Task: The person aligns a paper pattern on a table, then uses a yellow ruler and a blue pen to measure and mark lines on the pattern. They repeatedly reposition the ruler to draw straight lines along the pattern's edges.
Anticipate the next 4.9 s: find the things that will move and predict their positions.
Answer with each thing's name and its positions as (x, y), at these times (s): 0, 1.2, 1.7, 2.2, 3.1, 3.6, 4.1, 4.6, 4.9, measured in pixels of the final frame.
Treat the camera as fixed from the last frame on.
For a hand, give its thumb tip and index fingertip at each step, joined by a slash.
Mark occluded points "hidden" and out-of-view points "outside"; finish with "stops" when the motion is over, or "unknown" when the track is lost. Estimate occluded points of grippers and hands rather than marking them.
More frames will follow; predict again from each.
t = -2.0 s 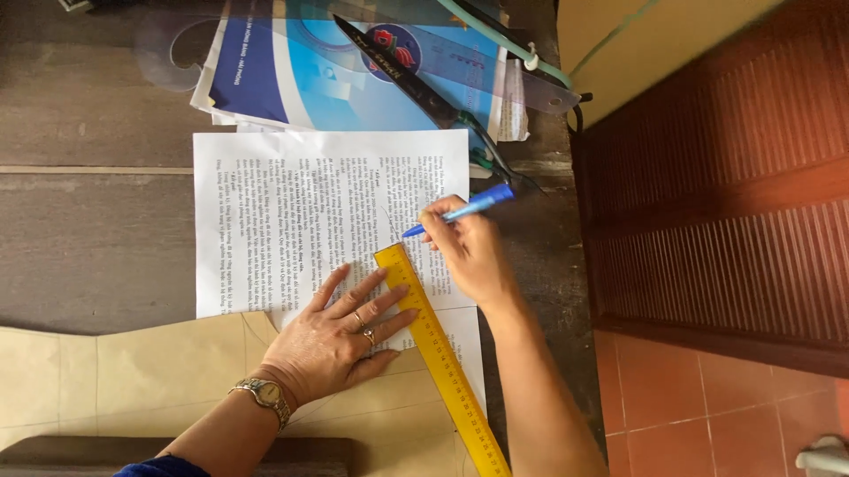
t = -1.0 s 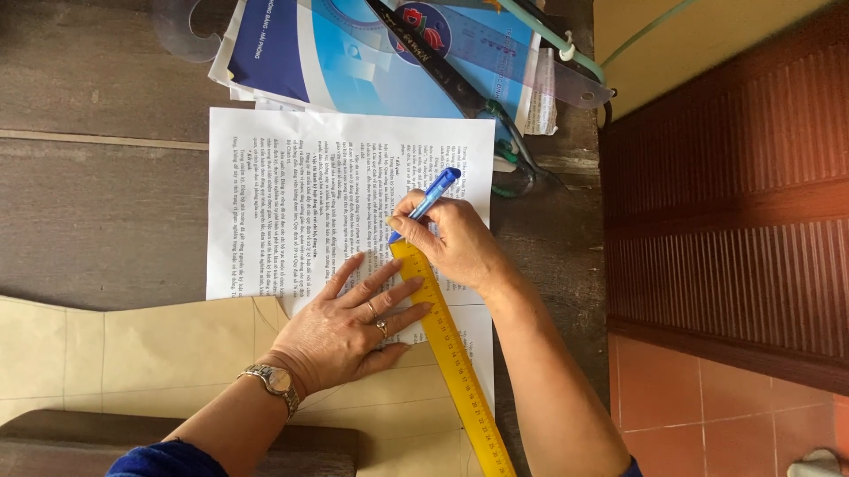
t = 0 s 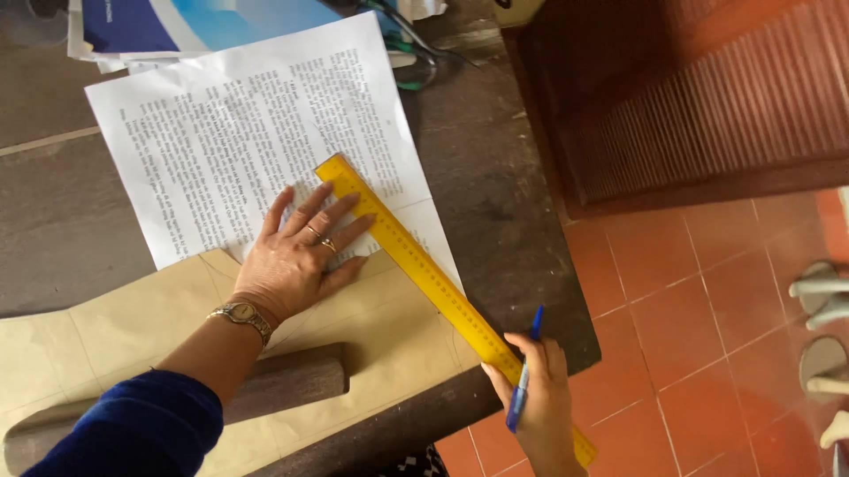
yellow ruler: (456, 310) (494, 314) (442, 383) (444, 391) (462, 425) (449, 395) (441, 377) stops
blue pen: (525, 370) (534, 437) outside outside (469, 462) (471, 466) (471, 450) stops
left hand: (360, 261)/(370, 217) (383, 308)/(392, 288) (373, 302)/(383, 277) (377, 313)/(409, 290) (381, 308)/(413, 289) (384, 312)/(414, 289) (383, 309)/(403, 277) stops
right hand: (488, 367)/(508, 338) (520, 409)/(525, 399) (470, 471)/(478, 468) (465, 468)/(474, 464) (437, 428)/(465, 417) (439, 434)/(463, 424) (432, 425)/(460, 415) stops

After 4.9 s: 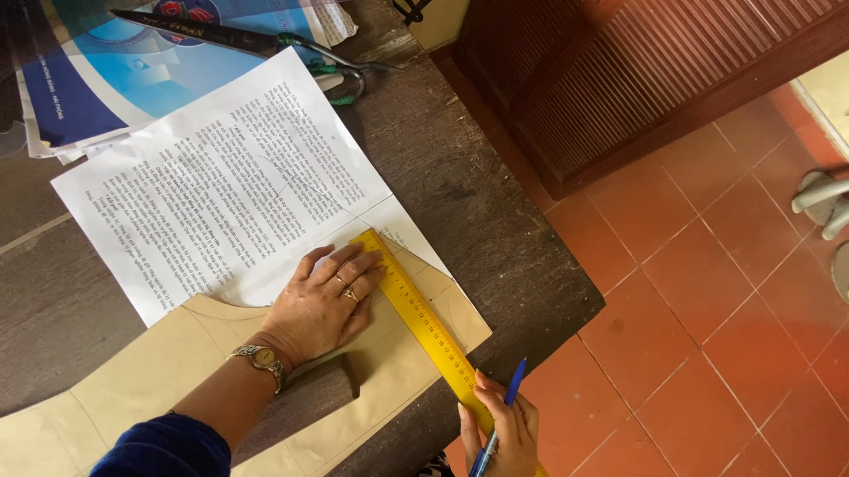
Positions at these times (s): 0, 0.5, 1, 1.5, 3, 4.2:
yellow ruler: (448, 358) (462, 370) (477, 383) (478, 382) (471, 376) (470, 376)
right hand: (456, 404)/(479, 387) (460, 402)/(478, 380) (461, 400)/(479, 381) (463, 396)/(480, 379) (458, 389)/(474, 372) (456, 388)/(471, 372)

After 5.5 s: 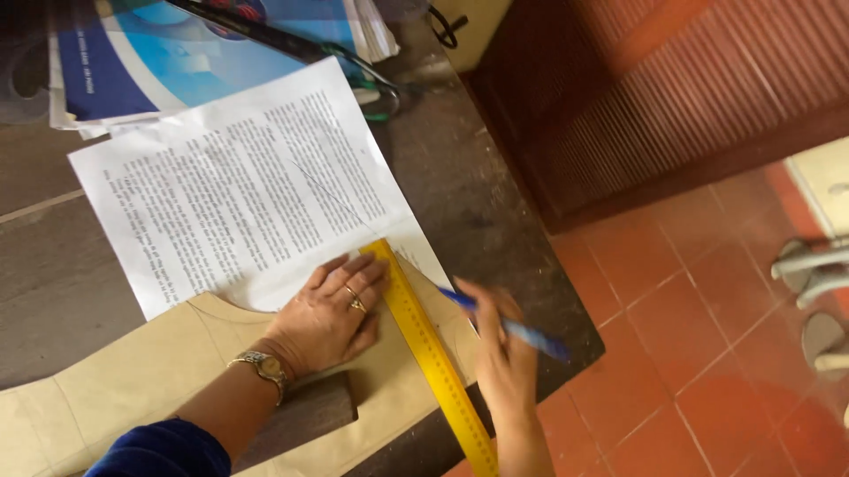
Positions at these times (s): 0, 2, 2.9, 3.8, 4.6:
yellow ruler: (438, 367) (489, 326) (433, 316) (416, 298) (426, 298)
blue pen: (504, 325) (577, 422) (512, 387) (509, 374) (501, 366)
left hand: (381, 320)/(390, 274) (381, 328)/(395, 278) (381, 324)/(387, 279) (330, 269)/(323, 219) (328, 265)/(336, 226)
right hand: (486, 303)/(458, 287) (526, 409)/(545, 404) (474, 376)/(492, 351) (470, 368)/(484, 351) (464, 354)/(484, 337)

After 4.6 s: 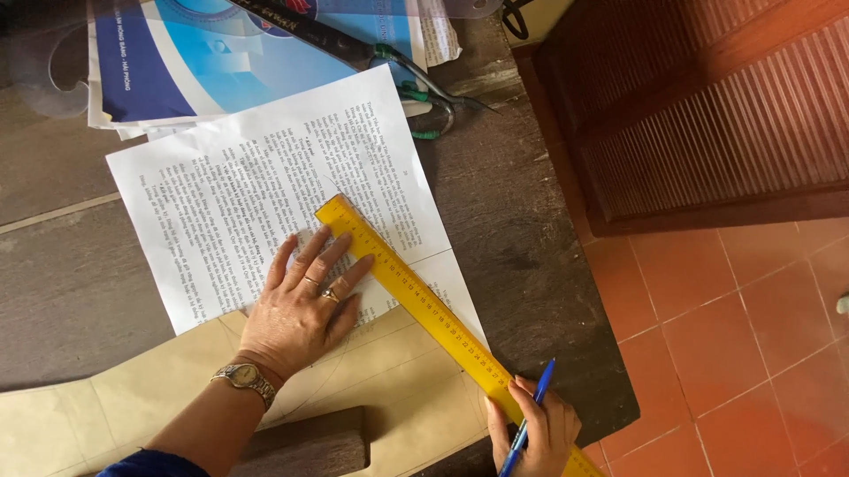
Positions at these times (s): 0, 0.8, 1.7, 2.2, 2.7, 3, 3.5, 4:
yellow ruler: (456, 341) (452, 333) (460, 344) (458, 343) (456, 339) (453, 332) (444, 326) (446, 327)

